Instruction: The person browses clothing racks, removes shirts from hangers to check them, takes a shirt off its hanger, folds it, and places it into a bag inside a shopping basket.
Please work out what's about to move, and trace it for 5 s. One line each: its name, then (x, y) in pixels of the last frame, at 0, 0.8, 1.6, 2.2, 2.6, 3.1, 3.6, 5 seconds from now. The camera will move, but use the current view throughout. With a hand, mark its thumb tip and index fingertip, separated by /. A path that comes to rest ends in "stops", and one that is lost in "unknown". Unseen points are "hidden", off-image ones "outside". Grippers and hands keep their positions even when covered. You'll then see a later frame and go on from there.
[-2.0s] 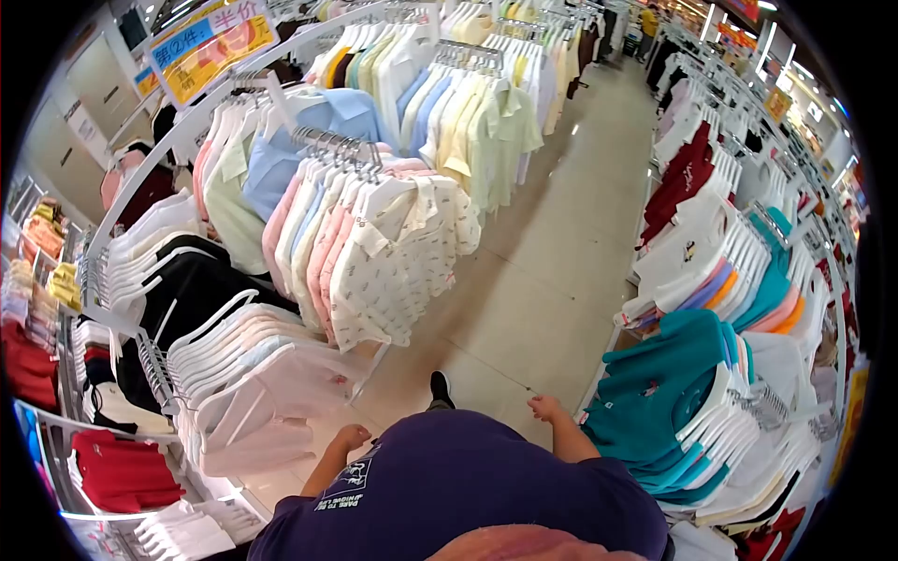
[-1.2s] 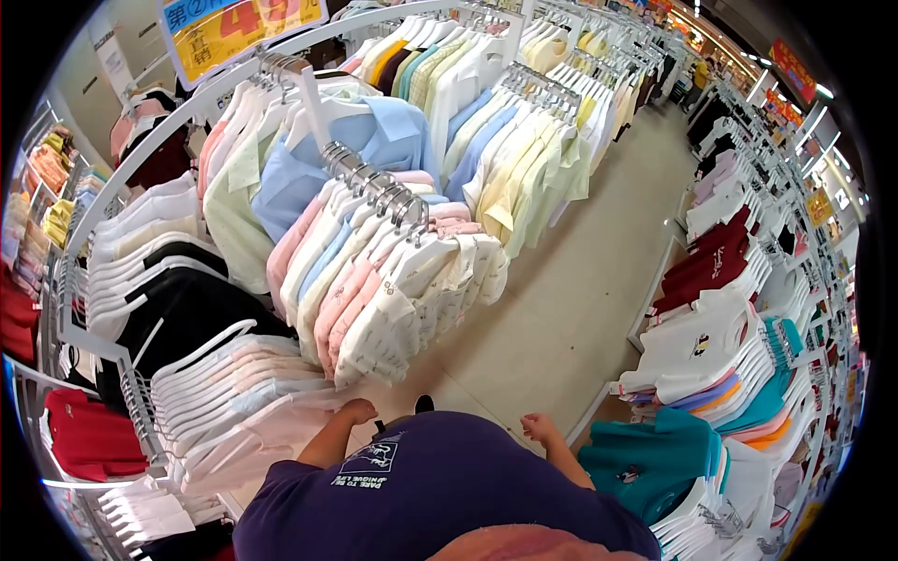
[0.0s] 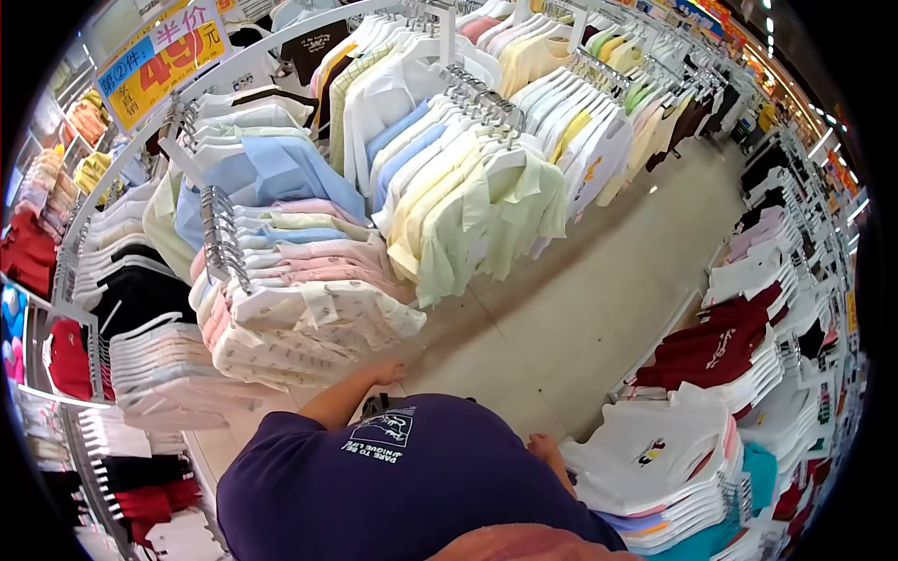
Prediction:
left hand: (407, 379)/(402, 366) (447, 340)/(440, 330) (475, 300)/(464, 295) (544, 282)/(534, 277) (592, 266)/(584, 260) (596, 260)/(587, 257) (611, 234)/(603, 234) (622, 186)/(610, 185)
right hand: (528, 434)/(527, 437) (570, 382)/(569, 387) (595, 321)/(593, 327) (642, 328)/(638, 334) (666, 337)/(661, 342) (671, 353)/(668, 359) (685, 294)/(681, 301) (680, 114)/(680, 106)

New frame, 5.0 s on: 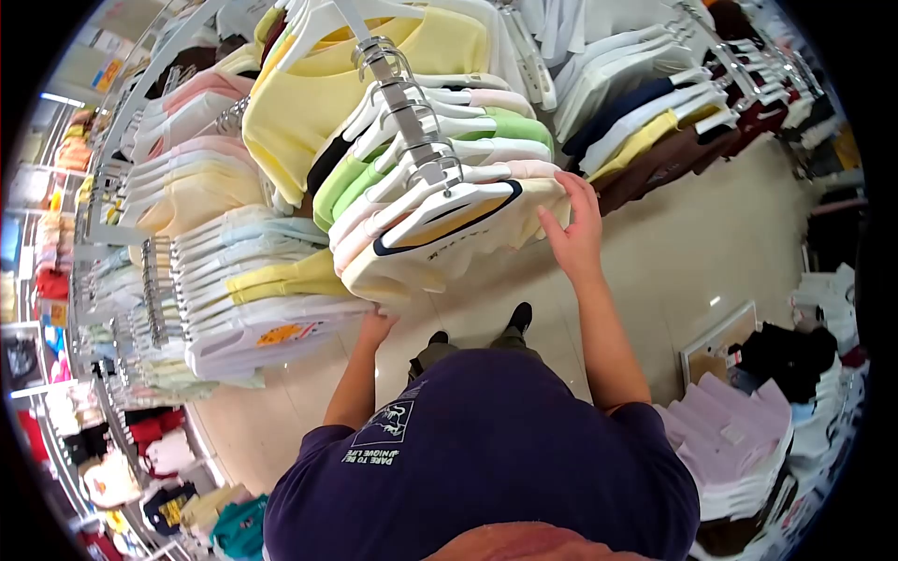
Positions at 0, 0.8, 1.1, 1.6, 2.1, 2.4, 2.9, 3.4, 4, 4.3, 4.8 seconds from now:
cream T-shirt with navy collar on hanger: (456, 245) (455, 251) (458, 259) (451, 276) (434, 331) (437, 346) (461, 329) (461, 330) (456, 339) (455, 343) (445, 368)
left hand: (397, 315)/(386, 303) (414, 326)/(412, 322) (411, 343)/(409, 336) (374, 369)/(373, 361) (270, 420)/(266, 406) (276, 433)/(285, 432) (341, 413)/(344, 398) (274, 405)/(282, 405) (266, 414)/(273, 416) (260, 412)/(255, 401) (330, 421)/(307, 403)
right hand: (545, 210)/(560, 178) (539, 237)/(544, 216) (543, 243)/(549, 222) (554, 280)/(562, 258) (571, 332)/(589, 288) (584, 335)/(596, 294) (612, 327)/(620, 288) (626, 314)/(636, 280) (613, 320)/(621, 285) (594, 341)/(604, 303) (534, 383)/(537, 355)

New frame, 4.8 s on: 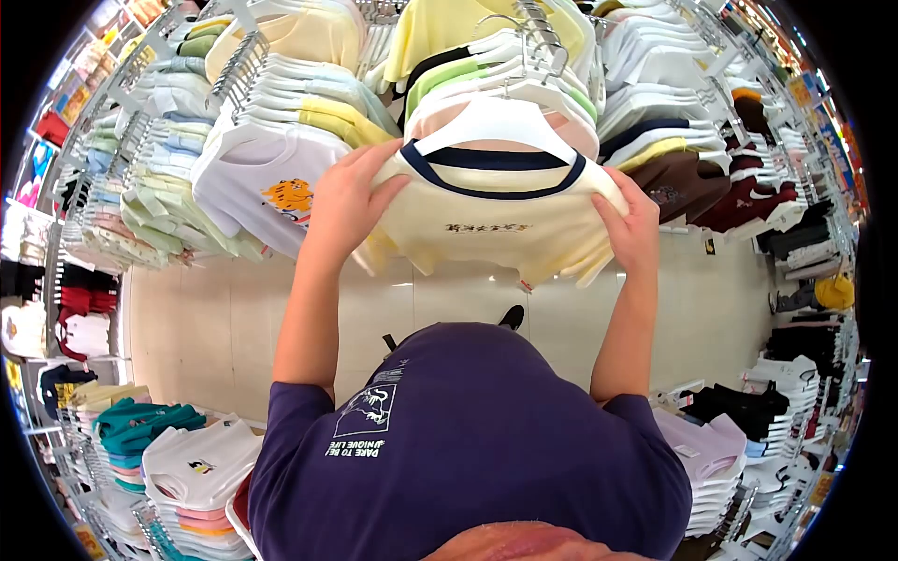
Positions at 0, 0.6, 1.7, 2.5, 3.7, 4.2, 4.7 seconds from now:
cream T-shirt with navy collar on hanger: (488, 222) (451, 202) (432, 194) (444, 188) (513, 185) (507, 172) (501, 172)
left hand: (402, 176)/(398, 144) (333, 147)/(325, 111) (322, 144)/(311, 116) (336, 150)/(327, 120) (469, 139)/(469, 118) (462, 143)/(468, 105) (447, 264)/(450, 236)
right hand: (596, 195)/(601, 172) (556, 256)/(556, 215) (507, 217)/(493, 233) (531, 193)/(513, 208) (551, 274)/(545, 269) (559, 271)/(551, 268) (553, 325)/(557, 326)

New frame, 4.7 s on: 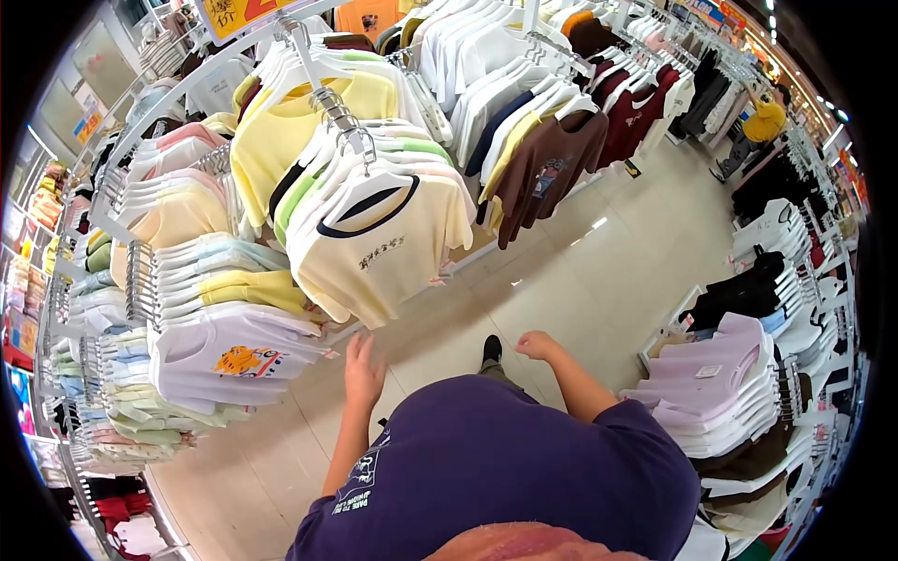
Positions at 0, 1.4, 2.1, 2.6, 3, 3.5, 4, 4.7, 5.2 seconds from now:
brown printed T-shirt on hanger: (550, 171) (550, 171) (550, 171) (552, 163) (549, 166) (567, 170) (575, 160) (596, 143) (599, 164)
left hand: (382, 361)/(371, 338) (559, 272)/(556, 267) (535, 203)/(524, 203) (510, 190)/(494, 188) (532, 193)/(519, 191) (562, 202)/(551, 197) (553, 221)/(552, 211) (572, 195)/(549, 195) (579, 179)/(556, 166)
right hand: (514, 348)/(519, 346) (624, 334)/(622, 338) (619, 219)/(615, 220) (607, 115)/(605, 104) (601, 121)/(595, 109) (609, 113)/(604, 105) (633, 111)/(627, 101) (666, 110)/(660, 100) (658, 112)/(650, 98)

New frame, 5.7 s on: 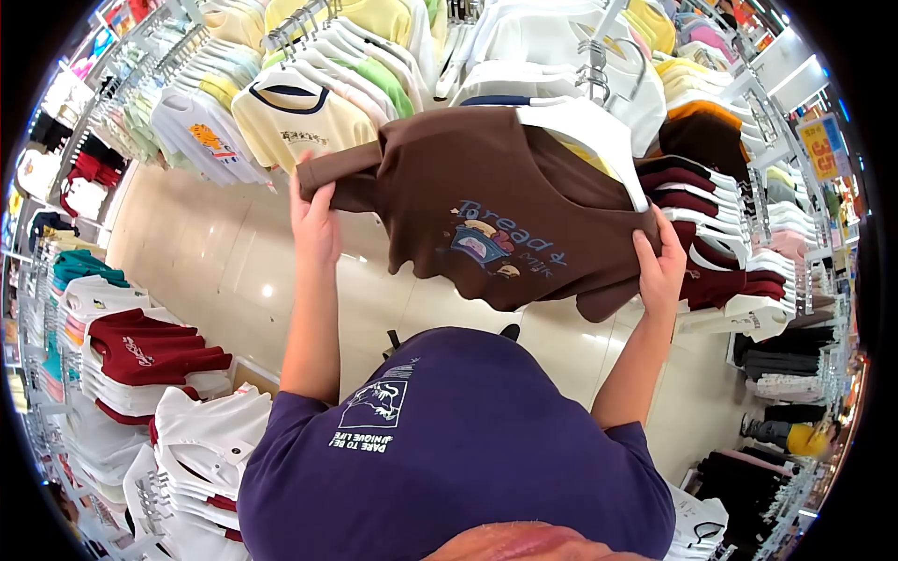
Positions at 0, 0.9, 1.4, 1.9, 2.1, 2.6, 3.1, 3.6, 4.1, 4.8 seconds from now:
brown printed T-shirt on hanger: (491, 222) (460, 217) (447, 192) (455, 197) (457, 206) (462, 205) (491, 226) (513, 238) (525, 239) (521, 210)
left hand: (329, 180)/(311, 151) (361, 142)/(353, 112) (279, 122)/(264, 95) (335, 143)/(321, 115) (341, 149)/(329, 121) (357, 150)/(347, 121) (430, 164)/(430, 138) (478, 170)/(476, 148) (491, 169)/(487, 150) (486, 157)/(491, 133)
right hand: (639, 232)/(647, 204) (576, 280)/(578, 219) (490, 294)/(490, 279) (534, 215)/(514, 215) (542, 207)/(525, 200) (533, 218)/(525, 207) (524, 277)/(527, 269) (531, 296)/(535, 290) (543, 292)/(544, 273) (572, 276)/(571, 255)

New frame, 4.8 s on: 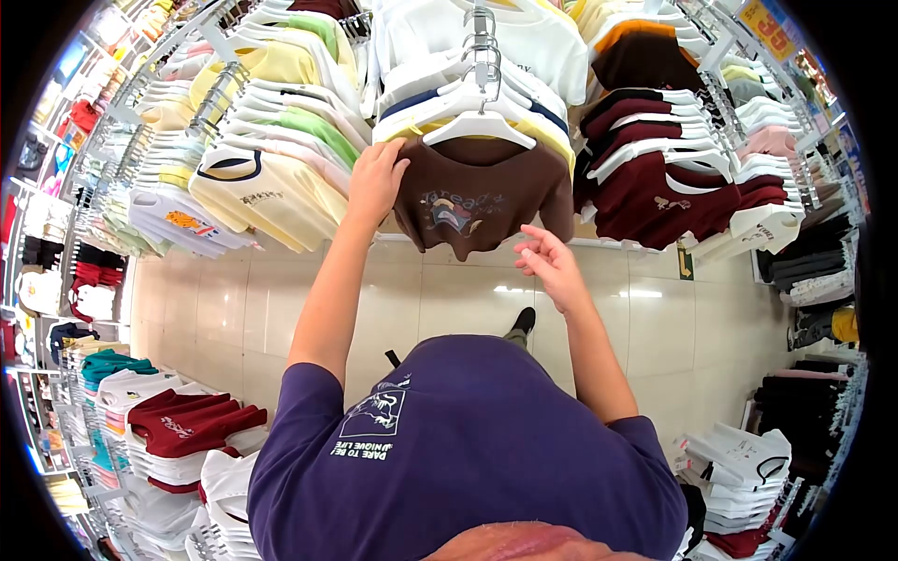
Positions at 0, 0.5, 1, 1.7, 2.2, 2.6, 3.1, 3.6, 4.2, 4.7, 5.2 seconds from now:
brown printed T-shirt on hanger: (474, 199) (460, 187) (460, 187) (460, 187) (460, 187) (460, 187) (460, 187) (460, 187) (460, 187) hidden hidden
left hand: (406, 164)/(401, 140) (377, 275)/(360, 241) (367, 393)/(354, 386) (378, 374)/(369, 369) (405, 353)/(396, 350) (423, 338)/(412, 336) (417, 375)/(406, 375) (372, 396)/(366, 398) (347, 406)/(344, 406) (276, 404)/(278, 407) (250, 377)/(255, 382)
right hand: (527, 252)/(523, 229) (516, 275)/(514, 259) (512, 343)/(517, 334) (516, 324)/(520, 318) (543, 301)/(544, 296) (542, 277)/(545, 280) (505, 268)/(510, 268) (433, 272)/(438, 270) (359, 292)/(360, 287) (356, 257)/(360, 254) (280, 267)/(287, 265)

